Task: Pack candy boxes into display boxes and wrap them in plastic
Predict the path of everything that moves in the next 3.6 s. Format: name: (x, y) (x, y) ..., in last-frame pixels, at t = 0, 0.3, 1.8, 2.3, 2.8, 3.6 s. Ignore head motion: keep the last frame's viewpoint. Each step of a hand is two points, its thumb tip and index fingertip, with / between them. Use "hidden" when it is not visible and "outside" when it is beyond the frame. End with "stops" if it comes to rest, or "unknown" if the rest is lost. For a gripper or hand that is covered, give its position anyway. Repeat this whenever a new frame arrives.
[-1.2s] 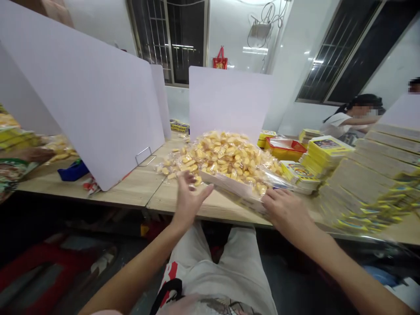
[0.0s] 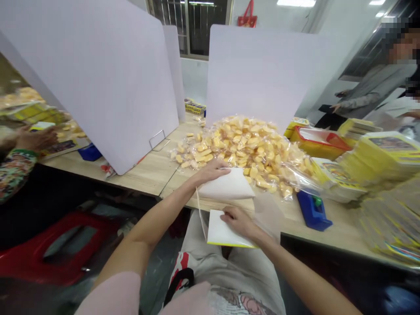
colorful cartoon display box: (226, 206) (230, 209) (222, 189) (230, 209) (239, 233) (241, 248)
left hand: (233, 172)/(227, 178) (202, 160)/(205, 165) (211, 204)/(210, 185) unknown
right hand: (222, 216)/(225, 221) (223, 210)/(221, 202) unknown

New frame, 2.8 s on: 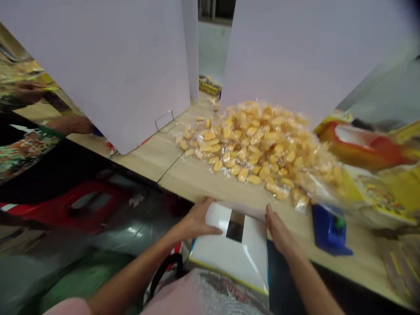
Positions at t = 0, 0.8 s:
colorful cartoon display box: (233, 245) (232, 259)
left hand: (219, 235)/(218, 205) (223, 235)/(220, 217)
right hand: (265, 214)/(251, 212) (240, 243)/(236, 225)

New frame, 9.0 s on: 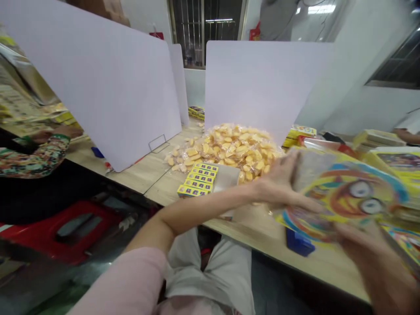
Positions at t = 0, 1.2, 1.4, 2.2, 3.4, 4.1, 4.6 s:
colorful cartoon display box: (217, 192) (217, 192) (217, 192) (217, 192) (217, 192) (209, 202) (212, 204)
stack of yellow candy boxes: (341, 197) (246, 194) (246, 191) (235, 187) (232, 191) (226, 181) (228, 186)
left hand: (332, 210)/(299, 150) (234, 221)/(251, 177) (229, 218)/(246, 173) (224, 209)/(227, 169) (220, 210)/(225, 176) (205, 187)/(205, 171) (196, 202)/(198, 186)
right hand: (311, 206)/(316, 186) (237, 215)/(240, 205) (235, 213)/(239, 204) (227, 209)/(238, 192) (231, 216)/(251, 187) (204, 184)/(216, 169) (242, 196)/(228, 190)

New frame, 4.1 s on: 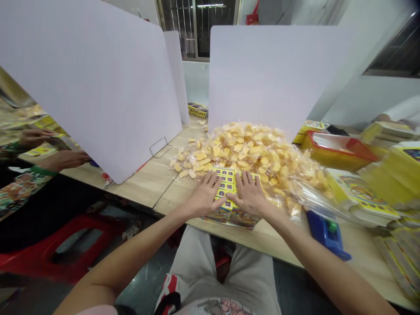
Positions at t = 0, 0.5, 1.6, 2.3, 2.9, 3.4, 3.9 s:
colorful cartoon display box: (230, 213) (231, 213) (230, 198) (237, 199) stops
clear plastic wrapping bag: hidden hidden hidden (304, 188) (320, 206) (308, 215) (305, 219)
left hand: (228, 199)/(223, 179) (217, 215)/(215, 195) (216, 178)/(211, 181) (295, 179)/(296, 167) (316, 191)/(308, 195) (312, 183)/(302, 187) (312, 186)/(303, 190)
right hand: (225, 195)/(234, 175) (270, 206)/(249, 198) (273, 190)/(268, 190) (310, 178)/(308, 185) (315, 183)/(319, 193) (322, 179)/(314, 178) (307, 184)/(303, 188)

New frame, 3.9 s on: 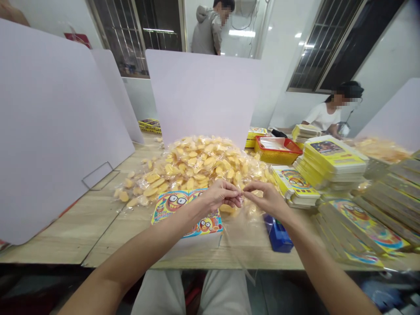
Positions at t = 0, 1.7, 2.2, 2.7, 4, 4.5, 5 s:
clear plastic wrapping bag: (246, 229) (219, 184) (191, 213) (165, 220) (156, 205) (125, 199) (115, 229)
left hand: (246, 195)/(243, 199) (216, 167)/(215, 172) (163, 221)/(161, 229) (172, 226)/(173, 226) (178, 219)/(180, 223) (173, 211)/(173, 216) (169, 223)/(171, 224)
right hand: (245, 192)/(244, 196) (228, 191)/(219, 181) (214, 188)/(215, 193) (175, 216)/(174, 217) (207, 195)/(206, 198) unknown

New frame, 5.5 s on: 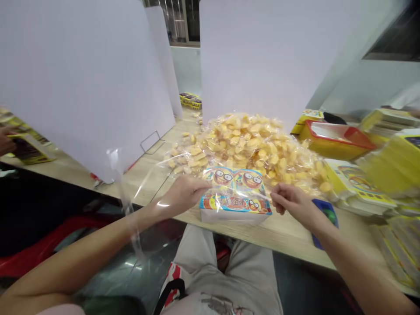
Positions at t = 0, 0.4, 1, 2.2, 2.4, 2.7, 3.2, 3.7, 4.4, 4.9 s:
clear plastic wrapping bag: (180, 199) (183, 210) (183, 202) (175, 207) (172, 211) (197, 209) (208, 216) (212, 213) (214, 208) (210, 204)
left hand: (207, 187)/(213, 194) (206, 192)/(208, 198) (207, 196)/(202, 187) (209, 197)/(203, 188) (207, 199)/(204, 192) (206, 197)/(201, 192) (211, 205)/(206, 193) (212, 203)/(213, 200) (212, 195)/(208, 201) (208, 196)/(206, 202)
right hand: (268, 192)/(275, 201) (268, 200)/(269, 196) (272, 198)/(279, 207) (265, 201)/(266, 207) (264, 200)/(266, 207) (269, 199)/(272, 203) (272, 201)/(271, 197) (274, 201)/(274, 196) (276, 200)/(279, 192) (266, 202)/(273, 196)

